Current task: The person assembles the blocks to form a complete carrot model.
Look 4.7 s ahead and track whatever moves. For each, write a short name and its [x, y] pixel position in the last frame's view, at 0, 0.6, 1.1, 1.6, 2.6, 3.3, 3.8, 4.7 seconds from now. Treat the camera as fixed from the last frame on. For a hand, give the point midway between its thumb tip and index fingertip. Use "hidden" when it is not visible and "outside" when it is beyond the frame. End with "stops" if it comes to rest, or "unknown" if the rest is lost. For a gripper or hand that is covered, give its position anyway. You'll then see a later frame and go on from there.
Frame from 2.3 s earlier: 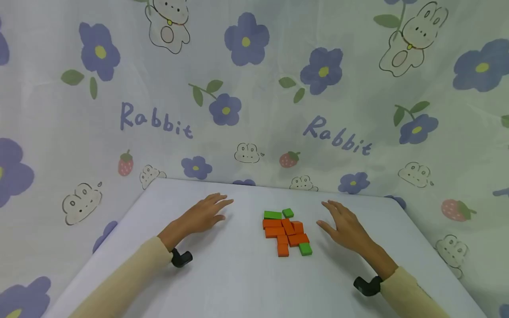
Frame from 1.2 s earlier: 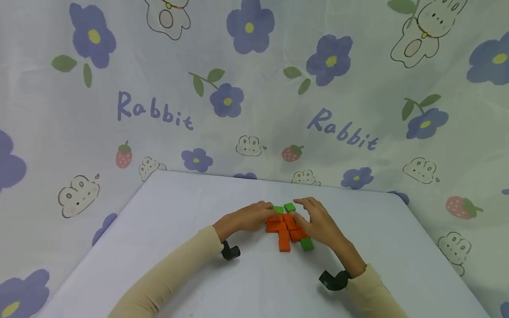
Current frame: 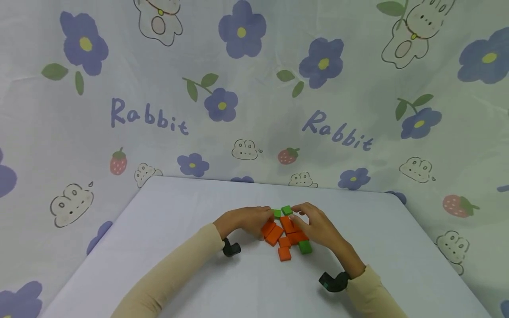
orange rectangular block: [268, 228] [247, 219] [230, 217] [235, 225] stops
orange rectangular block: [274, 235] [273, 236] [273, 236] [273, 236] [270, 232] [249, 224] stops
left hand: [265, 233] [245, 225] [228, 223] [234, 228] stops
right hand: [287, 216] [283, 218] [278, 227] [271, 239] [265, 236] [243, 227] [239, 229] [238, 230]

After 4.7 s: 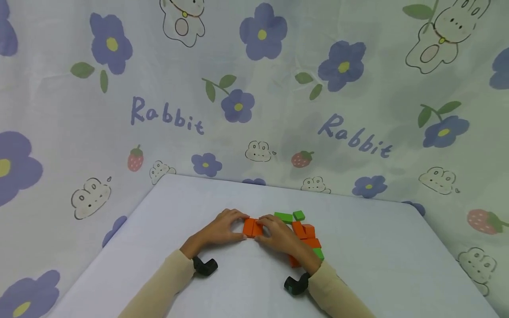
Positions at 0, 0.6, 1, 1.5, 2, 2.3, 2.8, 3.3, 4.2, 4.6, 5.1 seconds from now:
orange rectangular block: [299, 230] [299, 230] [299, 230] [299, 230] [299, 231] [298, 230] [299, 231] [296, 228] [270, 228] stops
right hand: [250, 232] [251, 234] [254, 233] [292, 228] [296, 235] [295, 236] [293, 236] [292, 231] [266, 232] [263, 234] [262, 235]

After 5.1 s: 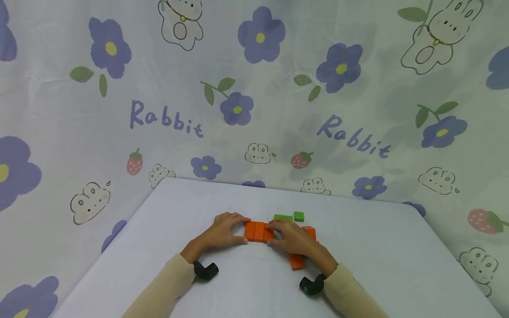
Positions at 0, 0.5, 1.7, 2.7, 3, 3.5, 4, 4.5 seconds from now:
orange square block: [295, 252] [295, 252] [295, 252] [292, 250] [291, 252] [289, 248] [270, 239] [256, 245]
right hand: [262, 238] [262, 238] [286, 238] [287, 256] [289, 256] [287, 253] [266, 243] [251, 247]

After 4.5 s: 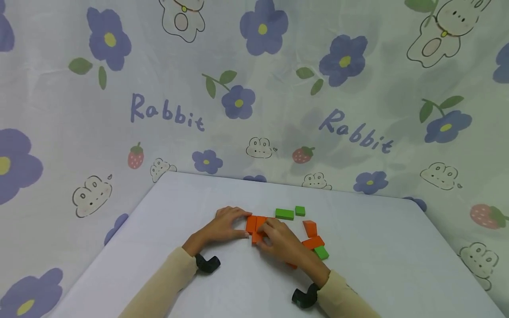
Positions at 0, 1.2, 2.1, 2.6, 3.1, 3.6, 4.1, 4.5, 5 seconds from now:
orange square block: [292, 266] [292, 266] [292, 266] [292, 266] [291, 258] [291, 258] [281, 241] [266, 239] [264, 238]
right hand: [252, 241] [251, 243] [250, 242] [279, 237] [286, 262] [289, 264] [279, 247] [264, 242] [261, 242]

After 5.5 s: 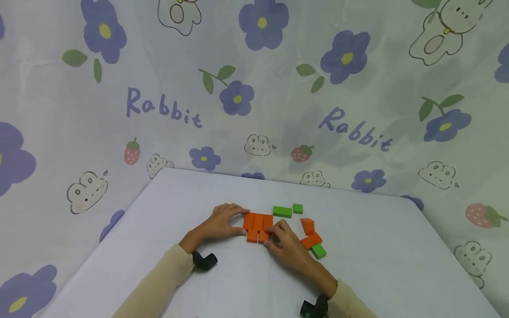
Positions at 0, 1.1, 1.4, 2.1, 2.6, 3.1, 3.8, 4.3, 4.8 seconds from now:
orange rectangular block: [311, 241] [311, 241] [311, 241] [310, 241] [311, 236] [298, 235] [263, 241] [256, 245] [257, 246]
right hand: [260, 241] [259, 242] [276, 240] [312, 244] [312, 241] [298, 240] [262, 247] [255, 250] [255, 251]

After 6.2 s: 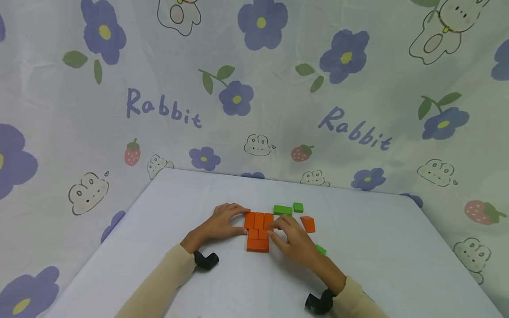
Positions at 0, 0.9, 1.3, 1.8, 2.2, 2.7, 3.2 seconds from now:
orange triangular block: [309, 223] [308, 225] [306, 222] [303, 222] [303, 223] [299, 224] [277, 236]
right hand: [264, 235] [307, 222] [302, 224] [301, 226] [304, 227] [301, 228] [280, 240]

